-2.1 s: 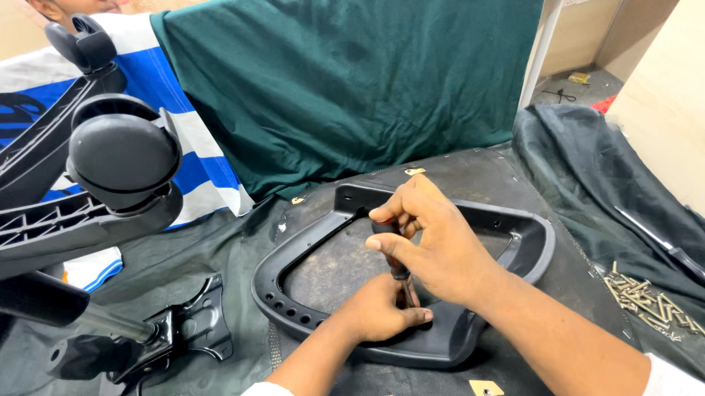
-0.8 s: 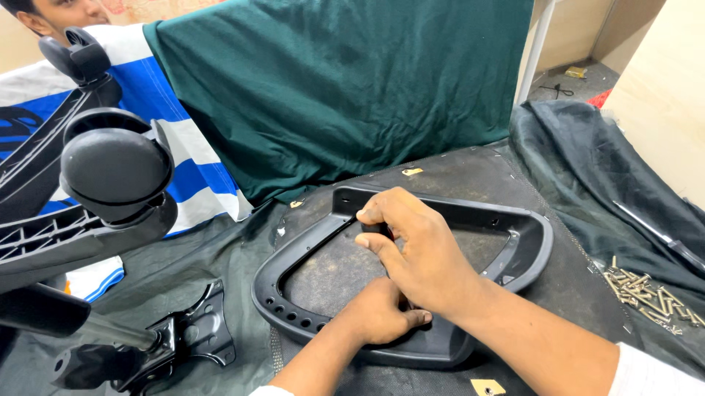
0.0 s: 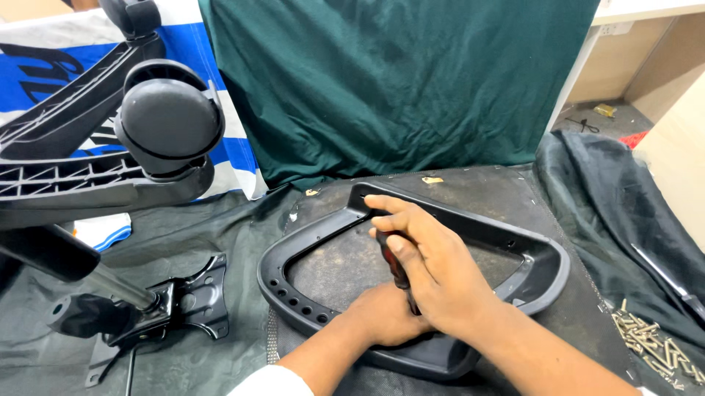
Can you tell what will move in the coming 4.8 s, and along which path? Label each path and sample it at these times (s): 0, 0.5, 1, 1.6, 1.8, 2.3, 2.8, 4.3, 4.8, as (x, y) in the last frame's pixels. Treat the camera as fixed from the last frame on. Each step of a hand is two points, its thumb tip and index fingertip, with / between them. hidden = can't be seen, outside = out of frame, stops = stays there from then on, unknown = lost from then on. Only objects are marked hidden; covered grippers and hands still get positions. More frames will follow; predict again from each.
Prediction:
red and black screwdriver: (397, 264) (415, 269) (416, 267) (402, 253) (410, 250) (405, 257) (402, 256) (401, 243) (408, 262)
left hand: (440, 323)/(430, 305) (446, 324)/(422, 325) (444, 324)/(421, 326) (443, 321)/(419, 326) (443, 322)/(419, 326) (441, 321)/(418, 325) (441, 322)/(417, 324) (444, 330)/(435, 318) (443, 335)/(424, 324)
right hand: (395, 242)/(382, 227) (393, 252)/(406, 227) (418, 235)/(407, 220) (387, 215)/(381, 198) (393, 211)/(399, 197) (398, 220)/(388, 206) (390, 228)/(383, 210) (390, 247)/(390, 208) (410, 236)/(399, 209)

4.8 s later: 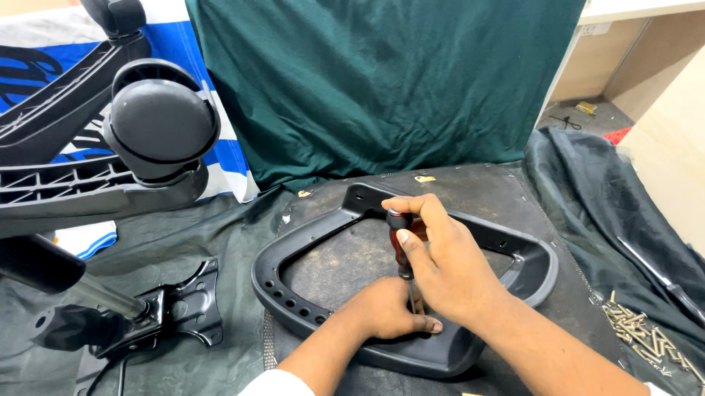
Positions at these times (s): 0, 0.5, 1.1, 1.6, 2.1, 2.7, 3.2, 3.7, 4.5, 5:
red and black screwdriver: (404, 262) (413, 263) (415, 262) (419, 262) (411, 263) stops
left hand: (439, 332)/(419, 322) (436, 323)/(414, 319) (443, 356)/(400, 325) (416, 314)/(417, 318) (419, 317)/(408, 318) (422, 327)/(416, 321) (439, 335)/(414, 319) (442, 356)/(414, 319) (427, 335)/(414, 321) (419, 329)/(415, 320)
right hand: (405, 235)/(394, 208) (406, 231)/(408, 206) (412, 229)/(418, 207) (409, 224)/(420, 213) (409, 227)/(403, 213) (410, 223)/(411, 213) (405, 223)/(401, 214) (414, 222)/(414, 213) (409, 227)/(414, 216) (414, 219)/(400, 212)

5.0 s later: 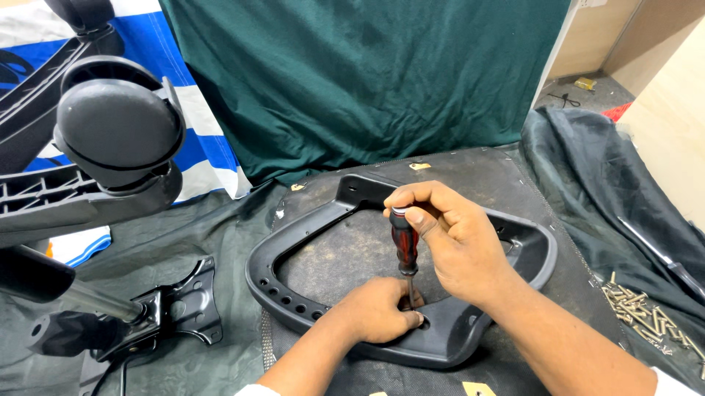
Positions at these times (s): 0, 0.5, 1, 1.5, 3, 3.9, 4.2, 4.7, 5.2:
right hand: (408, 211)/(394, 205) (388, 231)/(398, 214) (405, 217)/(399, 209) (391, 229)/(400, 217) (397, 222)/(405, 215) (404, 210)/(395, 206) (385, 229)/(402, 214) (403, 214)/(395, 208) (389, 222)/(396, 209)

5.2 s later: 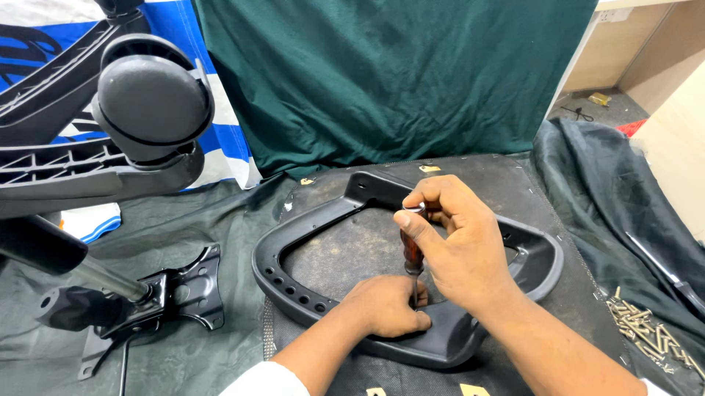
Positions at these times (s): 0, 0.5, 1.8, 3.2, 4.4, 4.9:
left hand: (424, 326)/(414, 313) (422, 324)/(416, 311) (422, 323)/(411, 308) (420, 320)/(413, 304) (412, 282)/(411, 294) (414, 314)/(408, 303)
right hand: (400, 218)/(408, 205) (394, 221)/(403, 208) (402, 221)/(408, 207) (397, 216)/(411, 208) (416, 197)/(409, 189) (403, 211)/(402, 206)

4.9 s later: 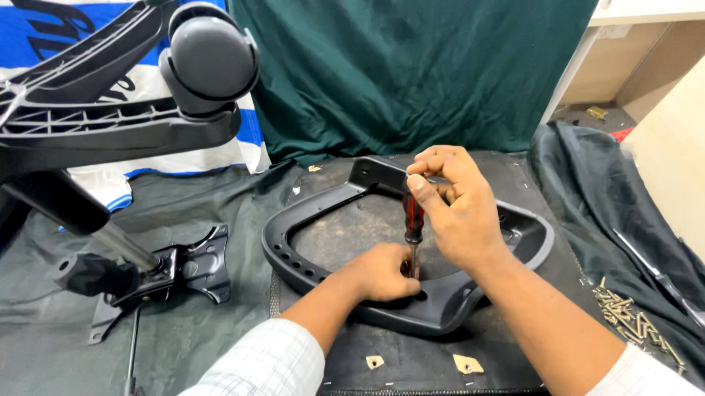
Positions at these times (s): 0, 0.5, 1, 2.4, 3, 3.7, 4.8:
left hand: (416, 288)/(410, 280) (411, 286)/(404, 282) (412, 284)/(407, 279) (414, 300)/(395, 293) stops
right hand: (413, 180)/(412, 176) (422, 186)/(424, 175) (424, 184)/(422, 175) (425, 190)/(404, 176) (415, 190)/(409, 182) (400, 203)/(408, 187) (424, 195)/(414, 177)

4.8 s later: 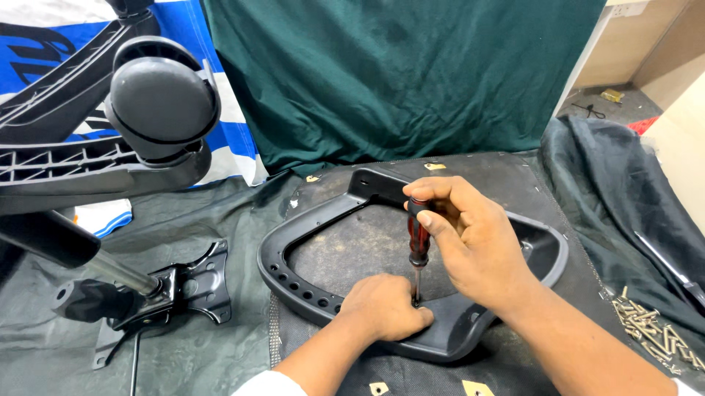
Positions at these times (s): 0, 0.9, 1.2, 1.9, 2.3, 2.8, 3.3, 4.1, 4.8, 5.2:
red and black screwdriver: (419, 249) (419, 251) (417, 252) (415, 257) stops
left hand: (424, 317)/(405, 312) (424, 316)/(406, 310) (426, 318)/(408, 310) (439, 340)/(407, 312) (439, 337)/(408, 311) stops
right hand: (426, 216)/(414, 197) (415, 222)/(418, 196) (417, 231)/(407, 201) (407, 236)/(404, 204) (411, 234)/(397, 206) (401, 235)/(396, 202) (397, 226)/(410, 198) (417, 231)/(408, 209) (405, 238)/(404, 205) (404, 238)/(408, 203)

